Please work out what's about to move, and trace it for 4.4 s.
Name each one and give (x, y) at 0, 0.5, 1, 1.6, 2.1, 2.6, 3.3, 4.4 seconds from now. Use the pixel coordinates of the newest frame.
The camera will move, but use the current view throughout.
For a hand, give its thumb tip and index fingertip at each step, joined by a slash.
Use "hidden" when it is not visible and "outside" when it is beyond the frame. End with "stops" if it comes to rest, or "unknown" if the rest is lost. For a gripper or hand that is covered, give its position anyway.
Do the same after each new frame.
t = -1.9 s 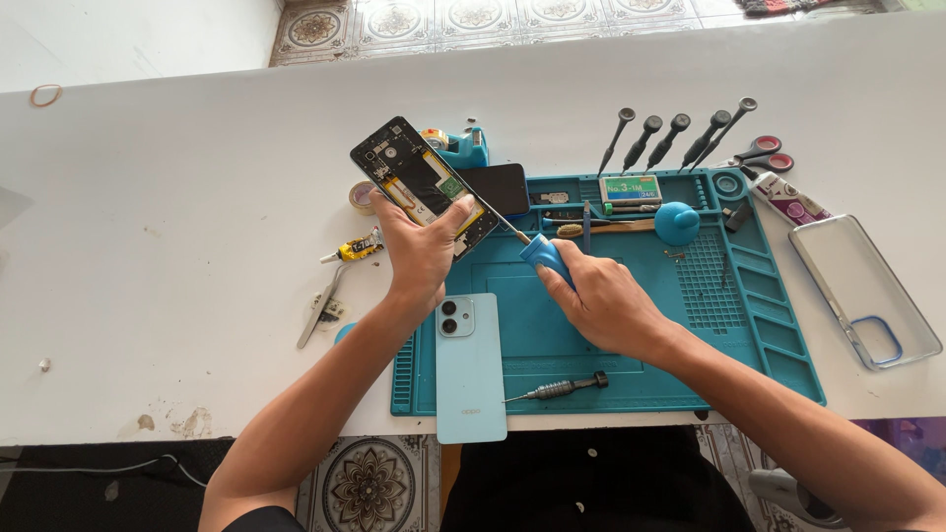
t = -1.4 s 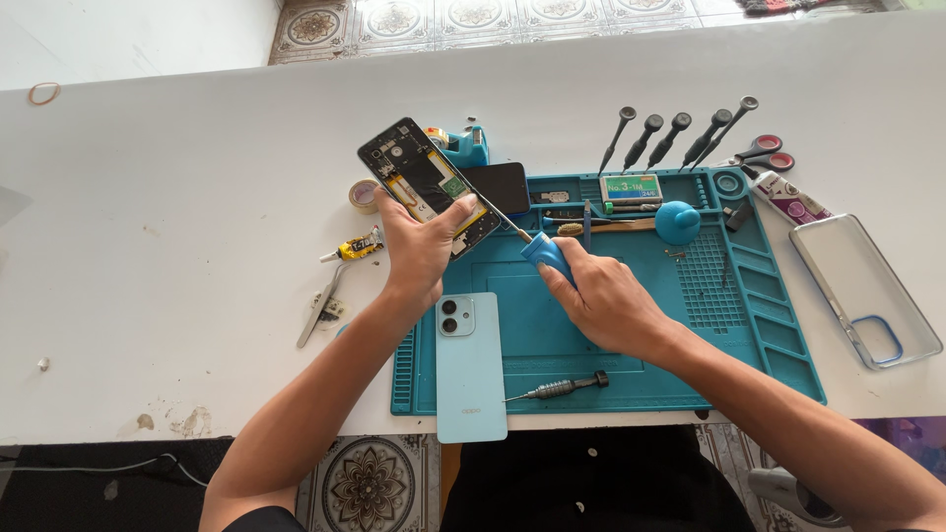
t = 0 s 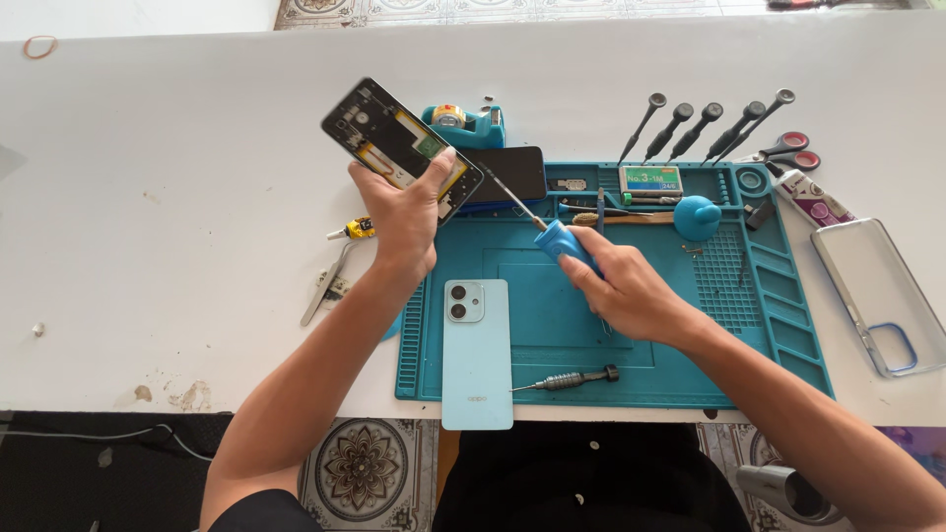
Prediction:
opened black smartphone: (402, 151) (399, 146) (407, 149) (412, 151) (415, 151) stops
left hand: (448, 154)/(392, 148) (447, 149)/(393, 143) (453, 154)/(399, 148) (458, 157)/(406, 151) (462, 159)/(407, 147) (467, 160)/(412, 150) stops

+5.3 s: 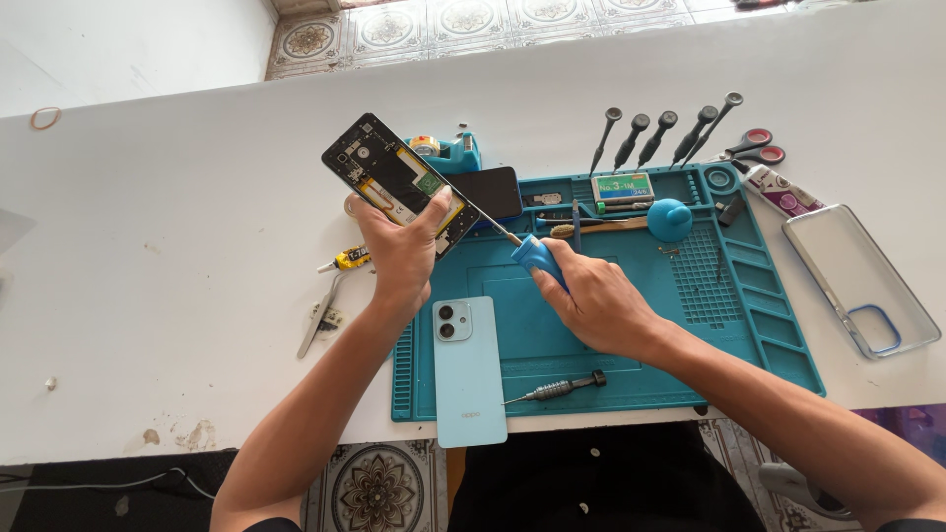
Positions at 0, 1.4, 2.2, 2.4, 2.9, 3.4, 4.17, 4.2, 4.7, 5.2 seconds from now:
opened black smartphone: (401, 186) (411, 189) (411, 189) (412, 191) (420, 198) (426, 201) stops
blue-handled electric glue remover: (538, 259) (538, 258) (537, 258) (537, 257) (535, 257) (535, 255) (536, 255) (536, 254) (538, 255) (557, 239)
left hand: (443, 191)/(393, 188) (455, 199)/(403, 184) (456, 202)/(406, 180) (459, 202)/(407, 180) (464, 206)/(415, 183) (468, 210)/(419, 189) stops
right hand: (536, 273)/(540, 253) (535, 272)/(540, 255) (533, 273)/(540, 250) (536, 273)/(542, 252) (534, 273)/(540, 253) (532, 271)/(538, 249) (534, 271)/(542, 256) (534, 271)/(542, 257) (535, 268)/(542, 250) (556, 247)/(554, 237)

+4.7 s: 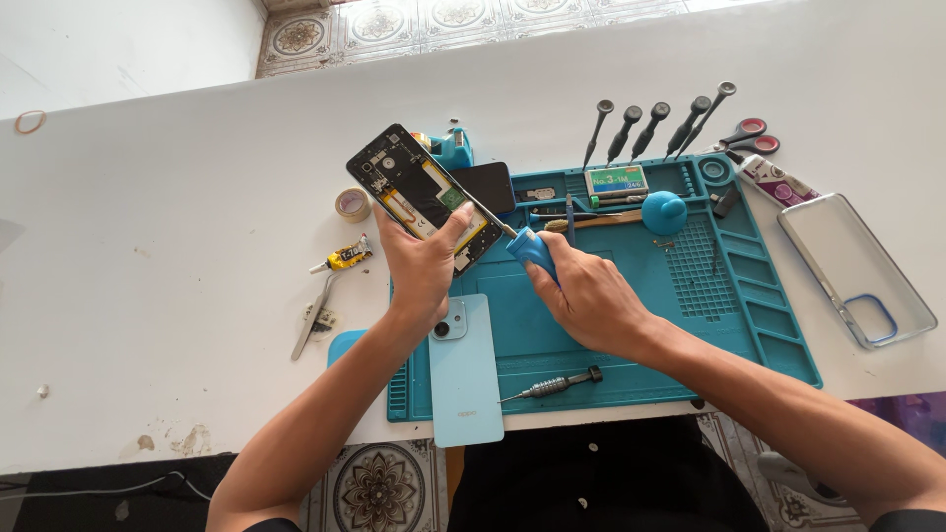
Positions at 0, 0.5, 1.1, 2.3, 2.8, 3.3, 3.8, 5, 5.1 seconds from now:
opened black smartphone: (424, 199) (421, 198) (430, 203) (397, 190) stops
blue-handled electric glue remover: (532, 251) (551, 234) (554, 233) (532, 253) stops
left hand: (467, 207)/(422, 185) (460, 204)/(417, 183) (453, 197)/(432, 193) (436, 195)/(387, 187) (438, 196)/(390, 185) (437, 195)/(387, 183) (435, 196)/(374, 186) (438, 192)/(386, 179) (437, 192)/(385, 179)
right hand: (529, 265)/(536, 246) (550, 243)/(548, 233) (551, 243)/(550, 236) (533, 270)/(535, 253) (531, 270)/(533, 250) (529, 269)/(533, 249) (529, 267)/(537, 265) stops

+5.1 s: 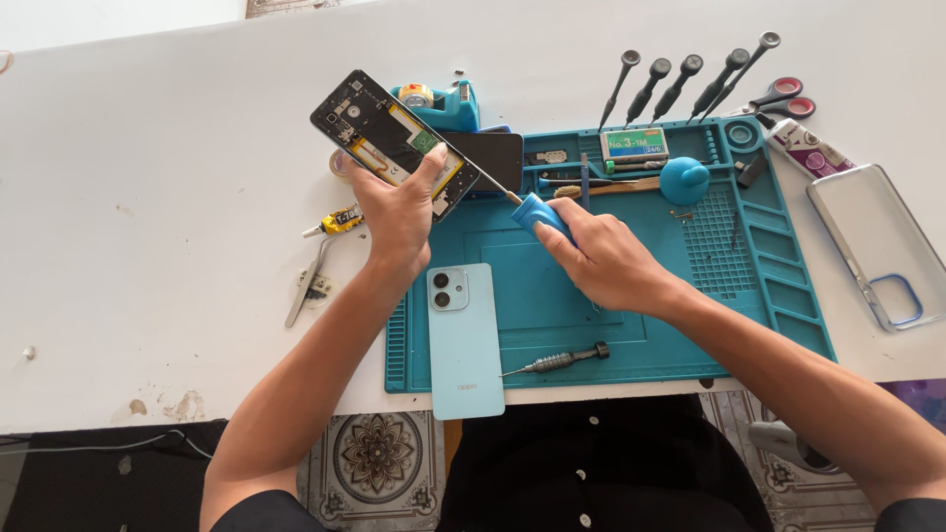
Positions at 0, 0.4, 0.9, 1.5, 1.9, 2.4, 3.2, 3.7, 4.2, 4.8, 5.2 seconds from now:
opened black smartphone: (395, 146) (392, 142) (403, 154) (407, 155) (406, 156) (404, 151) (444, 155) (433, 159) (426, 164) (427, 172) (426, 175)
blue-handled electric glue remover: (538, 217) (542, 218) (553, 207) (553, 207) (552, 209) (547, 212) (576, 185) (559, 204) (546, 219) (539, 228) (535, 232)
left hand: (439, 150)/(383, 134) (439, 147)/(381, 133) (439, 147)/(405, 145) (435, 148)/(406, 148) (407, 138)/(397, 142) (419, 142)/(398, 138) (457, 144)/(446, 134) (465, 153)/(442, 144) (452, 151)/(426, 141) (440, 160)/(418, 145) (441, 166)/(419, 143)
right hand: (541, 228)/(547, 229) (545, 230)/(550, 229) (553, 219)/(553, 204) (554, 221)/(552, 205) (554, 225)/(551, 210) (551, 233)/(548, 206) (581, 195)/(568, 189) (555, 225)/(559, 204) (548, 231)/(546, 232) (543, 233)/(540, 243) (538, 236)/(535, 246)

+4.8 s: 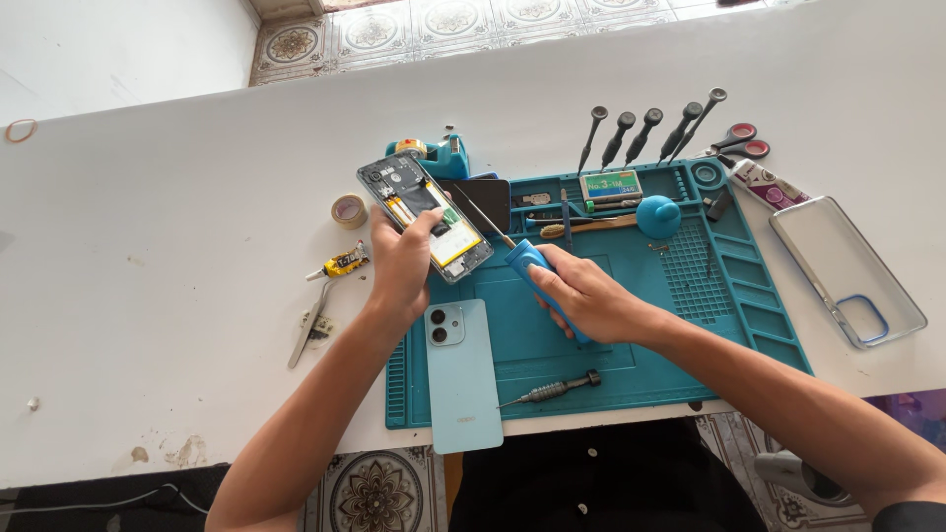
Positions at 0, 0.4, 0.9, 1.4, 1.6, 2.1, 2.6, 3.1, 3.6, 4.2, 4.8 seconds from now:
right hand: (533, 269)/(530, 279) (528, 273)/(526, 282) (528, 275)/(525, 283) (530, 275)/(520, 269) (529, 280)/(520, 269) (528, 279)/(519, 270) (523, 283)/(520, 272) (520, 288)/(521, 270) (518, 291)/(520, 263) stops

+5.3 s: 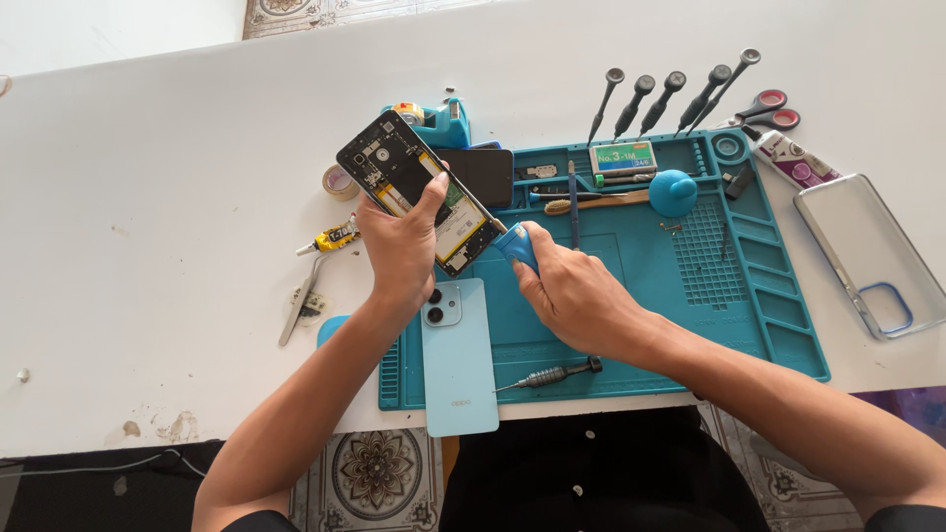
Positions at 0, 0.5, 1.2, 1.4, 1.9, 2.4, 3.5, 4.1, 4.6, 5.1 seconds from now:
opened black smartphone: (418, 192) (420, 192) (422, 194) (420, 194) (416, 194) (420, 191) (423, 192) (427, 194) (426, 193) (445, 204)
left hand: (441, 176)/(423, 165) (443, 174)/(427, 168) (443, 177)/(428, 171) (445, 180)/(428, 171) (445, 179)/(427, 164) (448, 177)/(430, 164) (449, 178)/(427, 170) (451, 180)/(434, 173) (452, 179)/(433, 172) (469, 190)/(451, 179)

